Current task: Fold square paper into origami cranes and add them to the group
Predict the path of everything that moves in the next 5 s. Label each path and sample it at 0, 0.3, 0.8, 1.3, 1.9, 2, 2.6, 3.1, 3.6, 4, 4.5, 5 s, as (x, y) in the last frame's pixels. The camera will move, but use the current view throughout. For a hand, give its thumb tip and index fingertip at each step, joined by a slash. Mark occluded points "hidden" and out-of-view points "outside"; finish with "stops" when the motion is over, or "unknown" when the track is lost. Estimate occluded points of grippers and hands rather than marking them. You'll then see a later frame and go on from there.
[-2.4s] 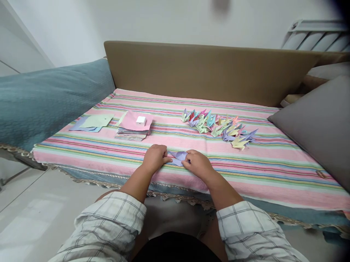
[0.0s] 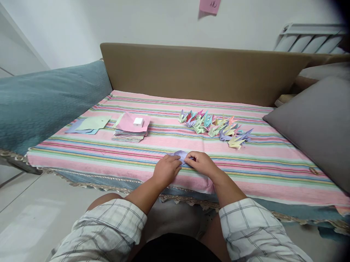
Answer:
right hand: (185, 160)/(186, 162) (186, 160)/(187, 163) (187, 163)/(188, 164) (188, 162)/(187, 154) (188, 160)/(188, 155) (188, 159)/(188, 155) (187, 158)/(188, 154) (190, 160)/(189, 155) (191, 157)/(194, 161) (185, 160)/(190, 163) (185, 161)/(189, 163) (191, 160)/(191, 161)

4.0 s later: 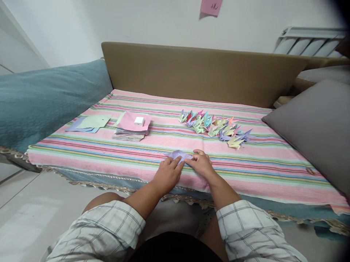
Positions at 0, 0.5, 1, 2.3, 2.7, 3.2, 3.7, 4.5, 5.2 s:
lavender folded origami paper: (181, 156) (181, 157) (181, 157) (174, 157) (173, 159) (177, 158) (177, 159) (178, 159) (181, 159)
left hand: (180, 170)/(185, 162) (180, 171)/(184, 163) (180, 171)/(184, 164) (176, 175)/(179, 163) (170, 168)/(168, 167) (175, 159)/(177, 154) (174, 156)/(177, 154) (176, 157)/(179, 152) (177, 160)/(178, 159)
right hand: (185, 159)/(190, 162) (185, 160)/(188, 162) (191, 159)/(191, 160) (179, 163)/(177, 161) (180, 163)/(177, 161) (180, 163)/(177, 160) (181, 162)/(177, 156) (184, 162)/(182, 158) (186, 160)/(185, 160)

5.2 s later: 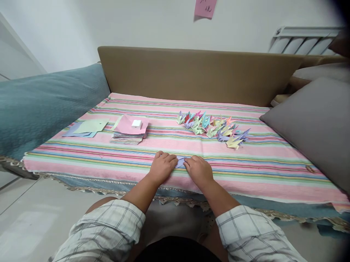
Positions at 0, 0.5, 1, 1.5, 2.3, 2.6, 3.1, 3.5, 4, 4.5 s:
lavender folded origami paper: (180, 162) (180, 162) (180, 161) (181, 162) (177, 162) (172, 161) (169, 161) stops
left hand: (176, 162)/(178, 161) (176, 163)/(176, 162) (177, 163)/(176, 163) (176, 165)/(180, 161) (174, 163)/(176, 160) (167, 161)/(166, 161) (164, 160)/(166, 159) (162, 161)/(167, 162) (161, 160)/(166, 159) (162, 162)/(167, 162)
right hand: (185, 163)/(185, 162) (189, 161)/(188, 158) (189, 160)/(187, 159) (190, 159)/(185, 159) (179, 171)/(175, 155) (178, 170)/(173, 158) (173, 173)/(171, 159) stops

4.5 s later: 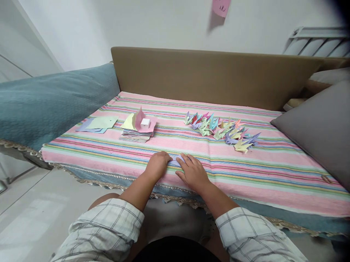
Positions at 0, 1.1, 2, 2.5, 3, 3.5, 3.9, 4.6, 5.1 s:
lavender folded origami paper: (174, 161) (180, 162) (181, 161) (182, 160) (184, 160) (180, 160) stops
left hand: (168, 160)/(173, 161) (179, 176)/(183, 158) (182, 180)/(185, 163) (177, 179)/(181, 161) (177, 180)/(182, 165) (176, 179)/(183, 165) (177, 180)/(182, 165) (178, 179)/(183, 164) (179, 179)/(184, 157)

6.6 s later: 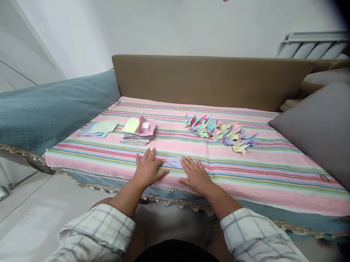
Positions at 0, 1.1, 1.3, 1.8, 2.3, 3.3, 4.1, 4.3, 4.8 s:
lavender folded origami paper: (173, 162) (179, 162) (181, 162) (183, 162) (181, 161) stops
left hand: (166, 170)/(164, 162) (178, 166)/(179, 155) (178, 171)/(181, 161) (177, 176)/(182, 169) (176, 176)/(182, 168) (178, 165)/(176, 165) (177, 164)/(174, 166) (178, 164)/(174, 166) (176, 165)/(174, 162)
right hand: (178, 179)/(180, 161) (178, 179)/(180, 161) (178, 178)/(179, 161) (189, 180)/(187, 164) (188, 167)/(184, 165) (183, 166)/(183, 166) (182, 163)/(182, 166) (183, 163)/(183, 166) (183, 164)/(185, 161)

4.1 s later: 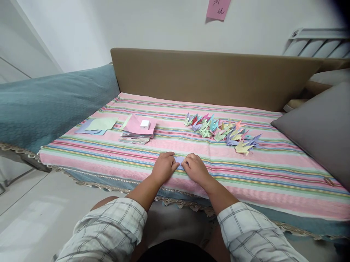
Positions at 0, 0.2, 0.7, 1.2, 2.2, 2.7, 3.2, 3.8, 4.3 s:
left hand: (178, 164)/(175, 166) (178, 164)/(174, 167) (177, 165)/(174, 162) (178, 167)/(182, 166) (185, 176)/(182, 164) (177, 167)/(183, 164) (180, 168)/(184, 164) (181, 167)/(181, 167) (180, 166)/(176, 168)
right hand: (183, 163)/(183, 166) (184, 163)/(184, 167) (184, 164)/(186, 161) (191, 163)/(185, 162) (189, 170)/(183, 164) (186, 170)/(183, 168) (185, 168)/(183, 168) stops

